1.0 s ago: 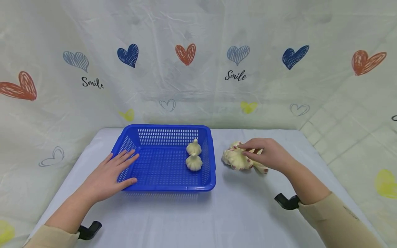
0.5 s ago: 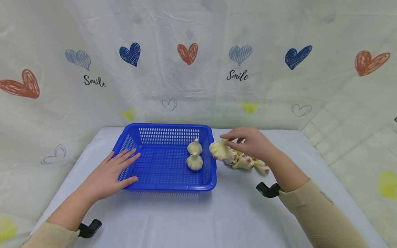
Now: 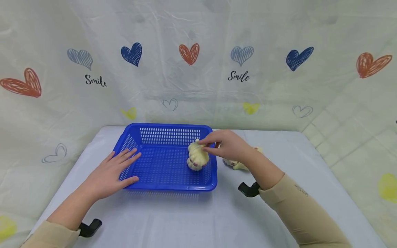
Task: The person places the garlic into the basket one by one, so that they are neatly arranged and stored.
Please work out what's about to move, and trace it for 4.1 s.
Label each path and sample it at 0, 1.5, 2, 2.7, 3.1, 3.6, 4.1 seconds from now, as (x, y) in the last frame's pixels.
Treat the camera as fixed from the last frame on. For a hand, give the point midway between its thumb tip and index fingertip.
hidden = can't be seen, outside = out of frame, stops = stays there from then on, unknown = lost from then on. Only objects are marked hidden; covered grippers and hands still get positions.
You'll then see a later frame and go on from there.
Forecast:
white garlic bulb: (199, 156) (195, 179) stops
right hand: (206, 149) (199, 174) (198, 172) (203, 165) (212, 161) (236, 159) (253, 161)

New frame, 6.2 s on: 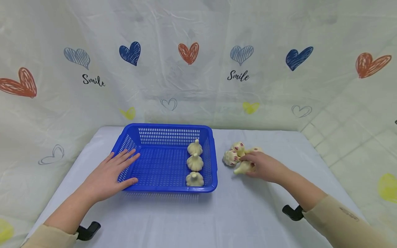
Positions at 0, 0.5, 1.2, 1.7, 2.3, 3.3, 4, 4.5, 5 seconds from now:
white garlic bulb: (244, 167) (239, 180) (235, 180) (235, 181) (234, 182) (236, 169) (222, 150) (202, 139) (185, 139)
right hand: (249, 169) (242, 179) (243, 177) (244, 175) (237, 180) (244, 166) (231, 145) (209, 132) (189, 132)

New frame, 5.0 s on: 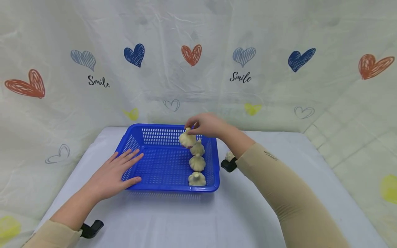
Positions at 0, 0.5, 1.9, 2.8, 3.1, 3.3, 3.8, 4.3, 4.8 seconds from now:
white garlic bulb: (187, 139) (177, 142) (182, 149) stops
right hand: (191, 133) (180, 135) (185, 142) (185, 136) (191, 131) (200, 130) (225, 139) (251, 153) (271, 161)

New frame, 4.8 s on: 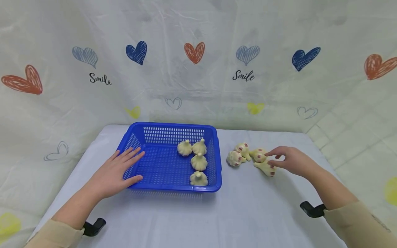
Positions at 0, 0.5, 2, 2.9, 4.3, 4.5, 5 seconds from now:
white garlic bulb: (267, 168) (267, 168) (252, 174) (251, 175) (251, 176) (252, 176) (254, 174)
right hand: (273, 161) (273, 168) (256, 173) (259, 173) (256, 175) (257, 175) (260, 169)

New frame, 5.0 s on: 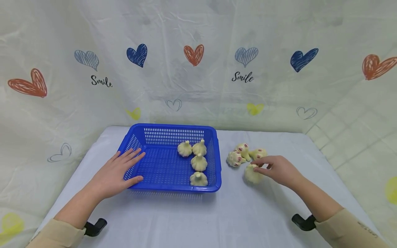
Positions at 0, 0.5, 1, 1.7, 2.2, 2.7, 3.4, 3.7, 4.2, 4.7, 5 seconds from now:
white garlic bulb: (253, 174) (247, 162) (227, 150) (197, 149) (185, 158) (183, 162) (182, 161) (182, 162) (181, 162) stops
right hand: (259, 169) (255, 157) (235, 144) (203, 144) (189, 152) (185, 157) (186, 157) (187, 156) (185, 156) (187, 155) (191, 148)

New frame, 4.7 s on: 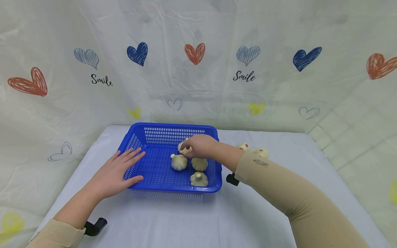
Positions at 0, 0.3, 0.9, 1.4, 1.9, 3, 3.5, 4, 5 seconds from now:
white garlic bulb: (234, 162) (234, 162) (234, 162) (234, 162) (234, 160) (239, 170) (243, 173) (241, 173) (240, 171)
right hand: (188, 155) (192, 148) (217, 145) (241, 153) (242, 159) (241, 169) (244, 171) (244, 174) (246, 166)

